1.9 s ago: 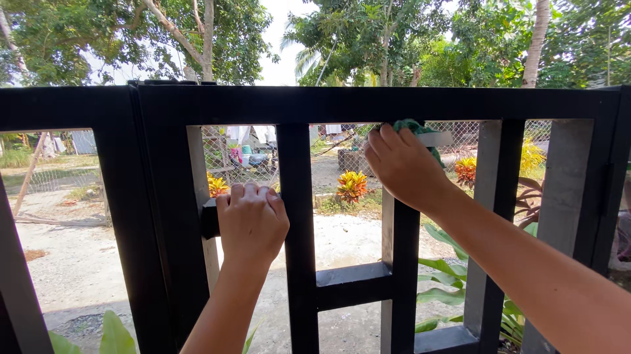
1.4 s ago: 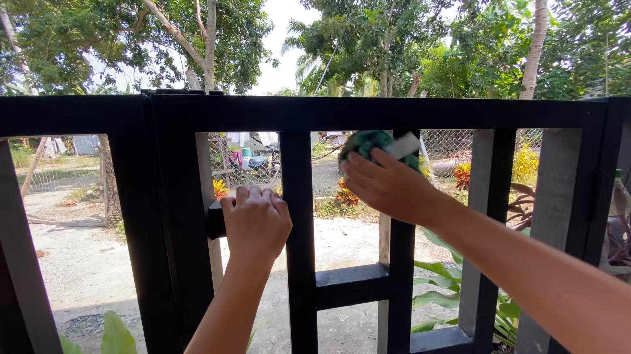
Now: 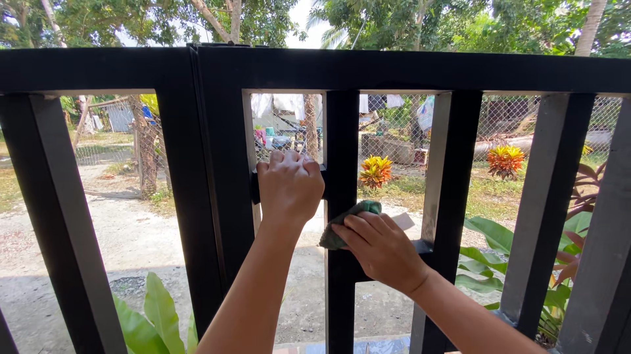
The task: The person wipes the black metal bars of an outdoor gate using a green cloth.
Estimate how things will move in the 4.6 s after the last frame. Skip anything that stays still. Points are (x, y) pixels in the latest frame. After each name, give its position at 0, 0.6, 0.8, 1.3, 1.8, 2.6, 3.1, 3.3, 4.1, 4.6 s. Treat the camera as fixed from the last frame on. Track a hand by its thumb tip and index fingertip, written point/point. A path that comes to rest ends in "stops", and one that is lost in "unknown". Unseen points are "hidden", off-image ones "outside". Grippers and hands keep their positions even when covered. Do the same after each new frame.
green cleaning cloth: (350, 222) (357, 169) (360, 173) (359, 229) (358, 249) (354, 264) (351, 247) (354, 312) (339, 186) (325, 185)
left hand: (306, 158)/(304, 172) (307, 162)/(306, 173) (309, 161)/(305, 172) (310, 165)/(305, 174) (303, 162)/(299, 173) (295, 176)/(294, 174) (300, 174)/(298, 181) (298, 168)/(297, 177) (217, 175)/(141, 151) (209, 177)/(211, 179)
right hand: (345, 245)/(337, 221) (354, 169)/(362, 155) (361, 144)/(360, 157) (341, 214)/(352, 220) (361, 259)/(367, 246) (341, 305)/(326, 282) (319, 267)/(325, 251) (317, 336)/(320, 317) (319, 209)/(303, 186) (311, 214)/(288, 197)

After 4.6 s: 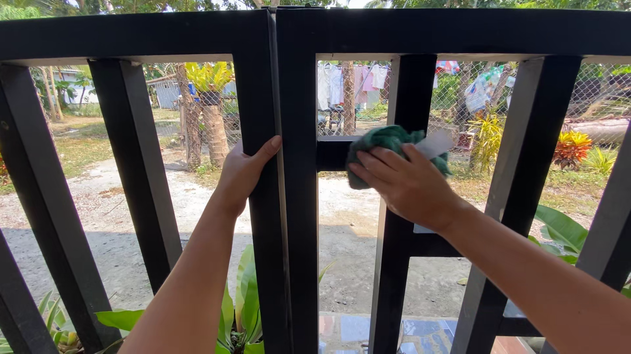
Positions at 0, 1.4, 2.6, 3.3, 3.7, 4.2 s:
green cleaning cloth: (394, 152) (383, 158) (399, 254) (408, 232) (398, 282) (395, 302)
left hand: (278, 140)/(275, 145) (320, 170)/(324, 116) (314, 161)/(314, 146) (319, 166)/(319, 163) (308, 226)/(319, 195) (320, 299)/(319, 278)
right hand: (377, 183)/(355, 164) (338, 143)/(342, 143) (391, 275)/(371, 255) (373, 248)/(371, 235) (370, 299)/(369, 285) (365, 317)/(366, 302)

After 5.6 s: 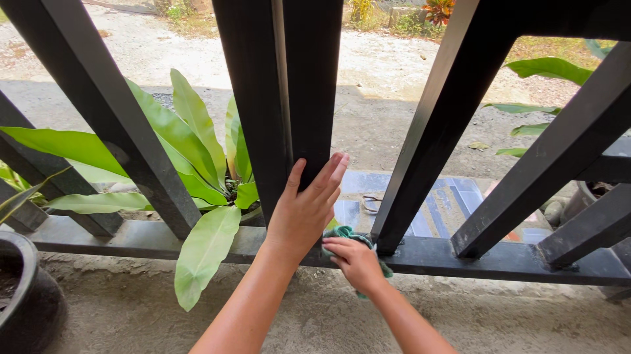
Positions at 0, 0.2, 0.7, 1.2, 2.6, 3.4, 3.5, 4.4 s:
green cleaning cloth: (355, 249) (353, 257) (363, 247) (376, 249) (347, 251) (343, 243) (343, 249) (408, 266)
left hand: (329, 203)/(335, 171) (328, 202)/(333, 170) (330, 200)/(339, 167) (322, 213)/(323, 189) (323, 204)/(324, 191) stops
right hand: (332, 260)/(324, 248) (338, 265)/(331, 256) (330, 236)/(331, 223) (369, 267)/(352, 259) (335, 273)/(321, 265) (346, 225)/(345, 215) (338, 220)/(330, 211) (409, 282)/(394, 265)

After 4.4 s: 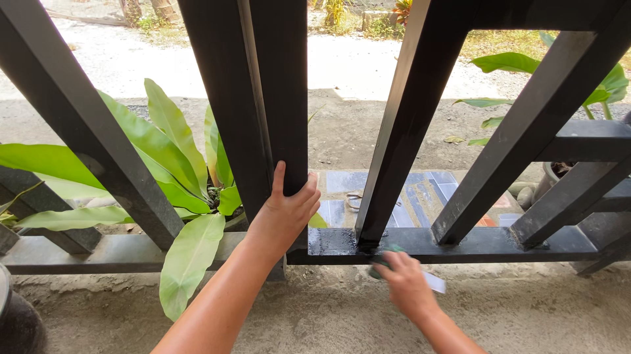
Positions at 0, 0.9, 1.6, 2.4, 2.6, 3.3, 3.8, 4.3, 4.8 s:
green cleaning cloth: (392, 264) (394, 248) (387, 252) (387, 199) (396, 224) (414, 114) (432, 99) (428, 110) (470, 5)
left hand: (302, 214)/(306, 198) (296, 218)/(304, 201) (297, 216)/(305, 200) (299, 218)/(305, 200) (303, 219)/(310, 198) (387, 63)/(369, 47) (401, 62)/(396, 57) (405, 48)/(390, 47) (405, 12)/(400, 17)
right hand: (394, 279)/(378, 264) (408, 223)/(398, 208) (393, 258)/(383, 238) (388, 216)/(363, 205) (391, 248)/(368, 233) (425, 133)/(395, 122) (445, 118)/(405, 118) (425, 140)/(393, 130) (478, 35)/outside

